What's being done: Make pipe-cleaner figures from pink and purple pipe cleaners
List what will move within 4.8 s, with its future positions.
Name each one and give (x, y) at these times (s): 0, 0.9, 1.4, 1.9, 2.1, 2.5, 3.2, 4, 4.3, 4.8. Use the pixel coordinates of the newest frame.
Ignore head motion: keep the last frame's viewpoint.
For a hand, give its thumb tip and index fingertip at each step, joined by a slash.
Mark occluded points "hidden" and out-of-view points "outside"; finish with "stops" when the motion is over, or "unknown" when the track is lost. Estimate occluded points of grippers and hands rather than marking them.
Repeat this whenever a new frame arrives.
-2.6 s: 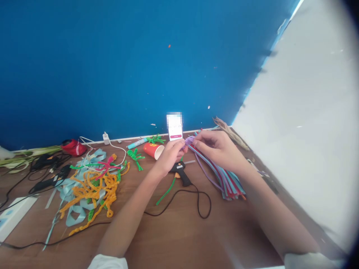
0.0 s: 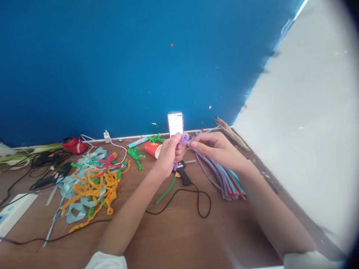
coiled purple pipe-cleaner figure: (185, 140) (191, 148) (189, 142) (186, 136) (187, 137) (188, 141) (183, 145) (191, 149) (189, 145) (186, 138)
left hand: (183, 132)/(178, 149) (195, 151)/(185, 161) (192, 143)/(192, 145) (185, 137)/(185, 142) (186, 135)/(185, 145) (186, 136)/(191, 145) (183, 140)/(181, 152) (193, 155)/(188, 155) (190, 149)/(186, 150) (186, 140)/(186, 143)

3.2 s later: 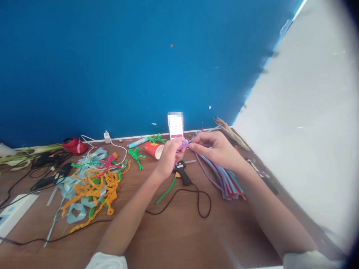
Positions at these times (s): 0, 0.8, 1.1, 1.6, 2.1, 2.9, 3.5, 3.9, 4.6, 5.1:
coiled purple pipe-cleaner figure: (183, 145) (191, 149) (189, 145) (186, 138) (187, 139) (193, 151) (191, 140) (190, 140) (167, 130) (154, 132)
black hot glue gun: (181, 170) (181, 170) (181, 170) (181, 170) (181, 170) (181, 170) (181, 170) (181, 170) (175, 167) (183, 138)
left hand: (184, 140)/(181, 152) (193, 154)/(188, 155) (191, 149)/(187, 150) (186, 139)/(186, 143) (184, 136)/(182, 147) (196, 154)/(191, 159) (190, 139)/(189, 148) (189, 138)/(185, 149) (165, 127)/(167, 139) (153, 123)/(157, 135)
right hand: (188, 146)/(191, 151) (193, 140)/(195, 149) (191, 140)/(192, 149) (190, 141)/(194, 150) (188, 144)/(191, 152) (191, 144)/(198, 148) (190, 142)/(196, 150) (189, 143)/(195, 151) (182, 175)/(181, 167) (191, 142)/(197, 139)

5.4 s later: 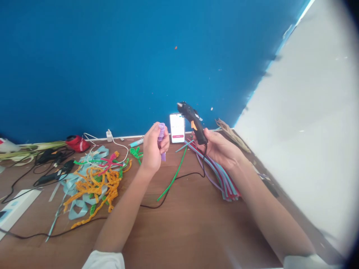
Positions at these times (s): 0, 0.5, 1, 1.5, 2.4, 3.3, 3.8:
coiled purple pipe-cleaner figure: (162, 133) (166, 135) (169, 136) (175, 141) (153, 132) (177, 137) (173, 138)
black hot glue gun: (192, 117) (208, 119) (211, 119) (211, 118) (213, 118) (210, 123) (209, 124)
left hand: (160, 124)/(165, 136) (162, 124)/(170, 140) (166, 127)/(174, 140) (188, 141)/(184, 145) (159, 138)/(161, 129) (174, 131)/(177, 147) (160, 126)/(176, 146)
right hand: (201, 130)/(200, 130) (202, 135)/(205, 138) (204, 134)/(203, 135) (206, 133)/(202, 135) (210, 132)/(203, 133) (202, 141)/(208, 144) (202, 141)/(206, 143)

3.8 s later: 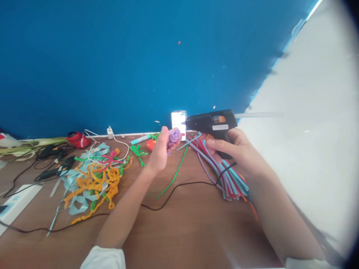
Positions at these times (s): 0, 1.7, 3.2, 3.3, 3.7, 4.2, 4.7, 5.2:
coiled purple pipe-cleaner figure: (174, 137) (177, 133) (177, 133) (177, 133) (176, 133) (172, 134) (173, 131) (169, 132)
black hot glue gun: (214, 123) hidden hidden (205, 130) (207, 130) (204, 127) (199, 131) (198, 127)
left hand: (161, 125)/(178, 145) (172, 128)/(180, 143) (171, 128)/(179, 143) (170, 128)/(181, 142) (167, 127)/(178, 141) (184, 131)/(176, 142) (166, 126)/(176, 140) (155, 121)/(177, 137)

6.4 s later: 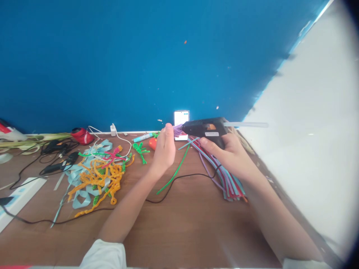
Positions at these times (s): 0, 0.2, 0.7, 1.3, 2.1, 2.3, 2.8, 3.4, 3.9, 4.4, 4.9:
coiled purple pipe-cleaner figure: (177, 130) (178, 130) (178, 130) (179, 127) (177, 129) (180, 129) (177, 129) (163, 121) (154, 119) (158, 122) (159, 122)
black hot glue gun: (208, 129) (207, 129) (208, 129) (210, 128) (212, 123) (211, 123) (207, 125) (207, 124) (183, 149) (180, 152) (178, 156)
left hand: (169, 123)/(180, 136) (172, 123)/(181, 136) (172, 124)/(186, 135) (173, 124)/(181, 137) (184, 129)/(183, 136) (184, 130)/(184, 139) (168, 125)/(183, 134) (156, 119)/(168, 127) (143, 113)/(162, 123) (144, 114)/(165, 127) (145, 114)/(165, 126)
right hand: (200, 140)/(198, 140) (199, 140)/(198, 141) (199, 140)/(199, 143) (202, 138)/(198, 137) (204, 134)/(206, 130) (203, 134)/(205, 131) (201, 137)/(203, 129) (201, 137)/(208, 126) (183, 153)/(190, 162) unknown

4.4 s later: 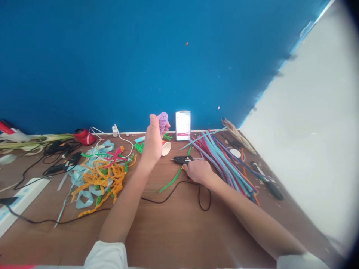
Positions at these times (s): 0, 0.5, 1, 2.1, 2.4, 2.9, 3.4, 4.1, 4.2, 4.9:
coiled purple pipe-cleaner figure: (162, 122) (163, 122) (169, 123) (188, 133) (190, 132) (192, 133) (189, 137) (188, 144) (188, 145) (187, 153)
black hot glue gun: (183, 152) (181, 156) (178, 156) (182, 165) stops
left hand: (149, 114)/(169, 127) (151, 114)/(169, 126) (161, 117)/(174, 130) (189, 136)/(191, 138) (191, 133)/(189, 139) (193, 131)/(190, 145) (188, 127)/(183, 145) (185, 127)/(179, 152) (187, 129)/(179, 153) (191, 142)/(176, 158)

